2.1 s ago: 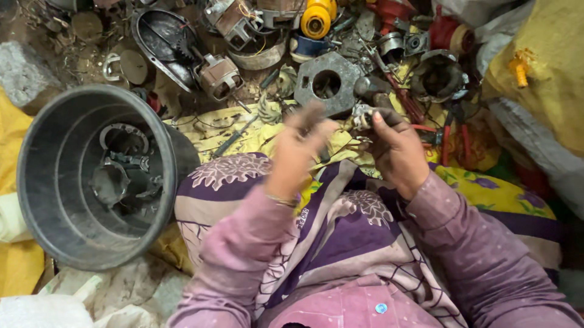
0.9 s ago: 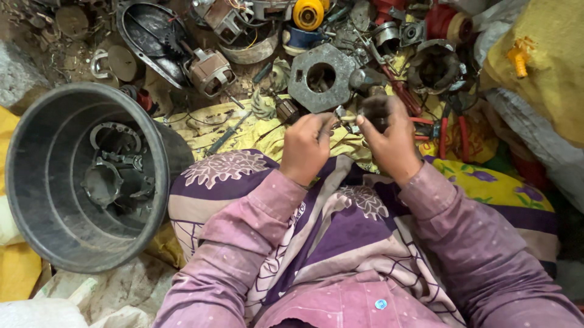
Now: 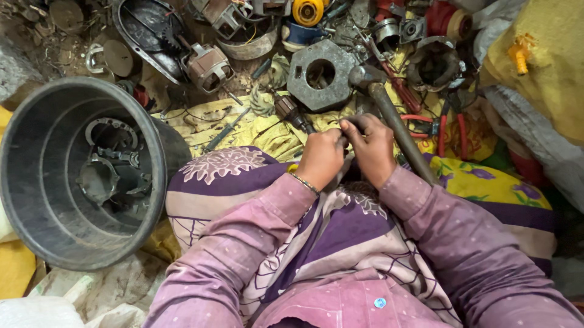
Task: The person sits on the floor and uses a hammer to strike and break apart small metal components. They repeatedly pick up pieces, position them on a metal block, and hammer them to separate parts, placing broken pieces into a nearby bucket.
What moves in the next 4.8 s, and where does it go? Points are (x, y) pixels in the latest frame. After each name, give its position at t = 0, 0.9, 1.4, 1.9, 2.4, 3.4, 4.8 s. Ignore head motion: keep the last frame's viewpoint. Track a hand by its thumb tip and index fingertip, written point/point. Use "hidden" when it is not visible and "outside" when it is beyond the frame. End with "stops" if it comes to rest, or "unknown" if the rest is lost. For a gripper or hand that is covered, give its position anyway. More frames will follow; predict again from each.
small silver metal component: (345, 139) (348, 118) (347, 117) (323, 89) (336, 93) hidden hidden
wooden-handled hammer: (384, 106) (384, 106) (384, 106) (384, 106) (372, 95) (341, 120) (372, 98)
left hand: (343, 139)/(341, 141) (344, 132)/(341, 101) (338, 121)/(341, 118) (316, 91)/(317, 91) (329, 94)/(332, 93) (295, 67)/(324, 68) (270, 51)/(264, 44)
right hand: (343, 123)/(346, 119) (361, 115)/(355, 108) (363, 115)/(355, 107) (377, 125)/(402, 99) (386, 119)/(393, 123) (355, 136)/(373, 137) (362, 129)/(383, 111)

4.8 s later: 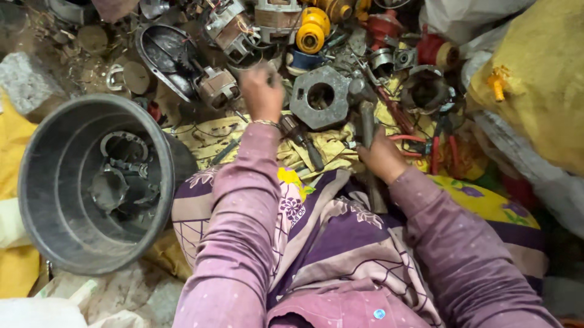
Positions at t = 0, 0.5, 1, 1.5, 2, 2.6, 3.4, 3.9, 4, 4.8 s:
wooden-handled hammer: (367, 118) (382, 109) (381, 126) (379, 153) (376, 198) stops
rusty round motor stator: (425, 90) (425, 90) (425, 90) (428, 107) (353, 150) (364, 172) (337, 155) stops
dirty gray wire strand: hidden hidden hidden hidden hidden hidden (355, 207) (360, 167) (380, 168) (500, 144)
left hand: (277, 76)/(271, 70) (293, 50)/(272, 15) (416, 90)/(428, 62) (427, 107)/(439, 98) (348, 167)/(373, 160) (338, 180)/(341, 166) (345, 194)/(324, 132) (342, 191)/(320, 135) (346, 193)/(329, 138) (345, 189)/(328, 135)
right hand: (360, 149)/(380, 132) (365, 156)/(381, 139) (365, 159)/(375, 142) (344, 154)/(355, 140) (374, 150)/(376, 133) (408, 160)/(364, 151) (432, 158)/(374, 151) (464, 149)/(460, 141) (424, 167)/(440, 147) (567, 144)/(552, 139)

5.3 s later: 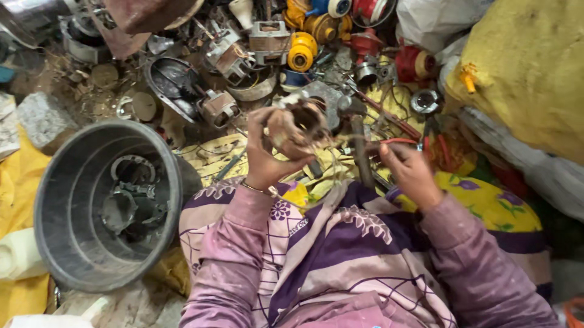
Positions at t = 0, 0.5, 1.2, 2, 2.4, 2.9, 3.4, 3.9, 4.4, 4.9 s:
wooden-handled hammer: (360, 142) (360, 142) (360, 142) (360, 142) (360, 142) (360, 142) (360, 142) (360, 142) (345, 141) (344, 115)
rusty round motor stator: (297, 127) (315, 135) (311, 136) (307, 132) (303, 128) (304, 126) (301, 124) (302, 123) (306, 126) (314, 123)
dirty gray wire strand: (360, 139) (397, 140) (408, 135) (370, 171) hidden hidden hidden hidden hidden hidden
left hand: (313, 156)/(275, 109) (329, 158)/(303, 113) (320, 158)/(298, 117) (314, 150)/(298, 108) (308, 148)/(292, 106) (310, 148)/(294, 106) (311, 144)/(290, 103) (308, 148)/(289, 102) (314, 145)/(294, 108) (320, 146)/(300, 104)
right hand: (386, 146)/(381, 144) (428, 132)/(414, 133) (421, 136)/(415, 132) (392, 176)/(384, 184) (446, 157)/(449, 144) (327, 186)/(328, 166) (334, 199)/(338, 194) (410, 129)/(399, 136) (355, 170)/(363, 163) (399, 121)/(400, 126)

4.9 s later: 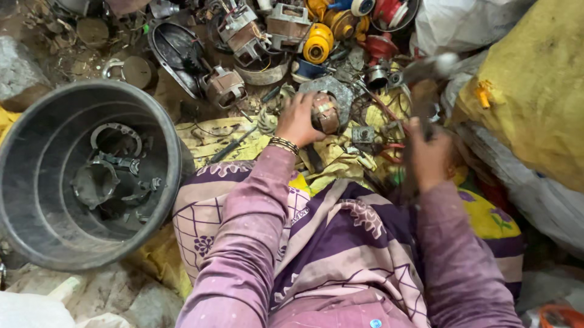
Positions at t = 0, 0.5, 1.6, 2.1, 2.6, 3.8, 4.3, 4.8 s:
wooden-handled hammer: (423, 105) (380, 112) (483, 100) (459, 125) (457, 87) (437, 96) (393, 115) (366, 131)
left hand: (326, 138)/(312, 91) (325, 137)/(312, 93) (329, 137)/(320, 96) (338, 134)/(319, 93) (337, 137)/(324, 94) (330, 138)/(322, 96) (327, 136)/(322, 95) (321, 137)/(314, 97)
right hand: (413, 123)/(410, 128) (373, 144)/(380, 138) (425, 132)/(425, 129) (408, 146)/(413, 135) (425, 136)/(417, 139) (412, 136)/(409, 142) (382, 139)/(383, 147) (355, 147)/(364, 156)

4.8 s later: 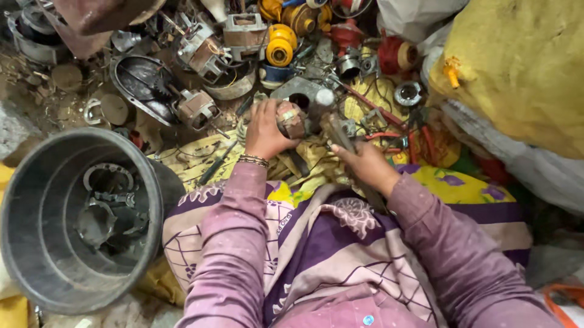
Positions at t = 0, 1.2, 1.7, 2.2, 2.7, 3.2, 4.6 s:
wooden-handled hammer: (336, 130) (366, 119) stops
rusty round motor stator: (289, 120) (298, 103) (298, 100) (293, 100) (295, 99) (288, 121) (306, 109)
left hand: (300, 141)/(283, 102) (304, 129)/(286, 87) (283, 114)/(274, 109) (280, 99)/(272, 96) (287, 100)/(276, 95) (278, 95)/(268, 86) (320, 123)/(293, 89)
right hand: (332, 146)/(346, 153) (361, 124)/(357, 137) (362, 122)/(359, 136) (359, 123)/(356, 138) (359, 124)/(356, 137) (358, 124)/(354, 138) (352, 131)/(352, 141)

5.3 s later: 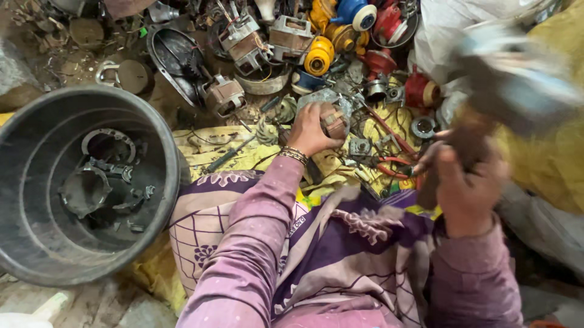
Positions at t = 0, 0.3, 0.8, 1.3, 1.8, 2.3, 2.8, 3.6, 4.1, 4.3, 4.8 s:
wooden-handled hammer: (474, 123) (365, 140) (540, 168) (485, 112) (388, 131) (514, 124) outside outside (424, 121) outside (416, 122)
rusty round motor stator: (331, 122) (332, 126) (334, 123) (337, 122) (340, 119) (341, 122) stops
left hand: (341, 143)/(319, 100) (341, 145)/(325, 102) (341, 143)/(325, 99) (344, 142)/(328, 99) (346, 140)/(330, 96) (347, 143)/(333, 99) stops
right hand: (439, 149)/(436, 143) (369, 148)/(377, 138) (533, 181)/(486, 155) (450, 140)/(442, 152) (381, 153)/(382, 162) (414, 132)/(417, 135) (530, 122)/(511, 123) (527, 153)/(520, 139) (412, 148)/(420, 142) (469, 147)/(476, 130) (408, 146)/(410, 152)

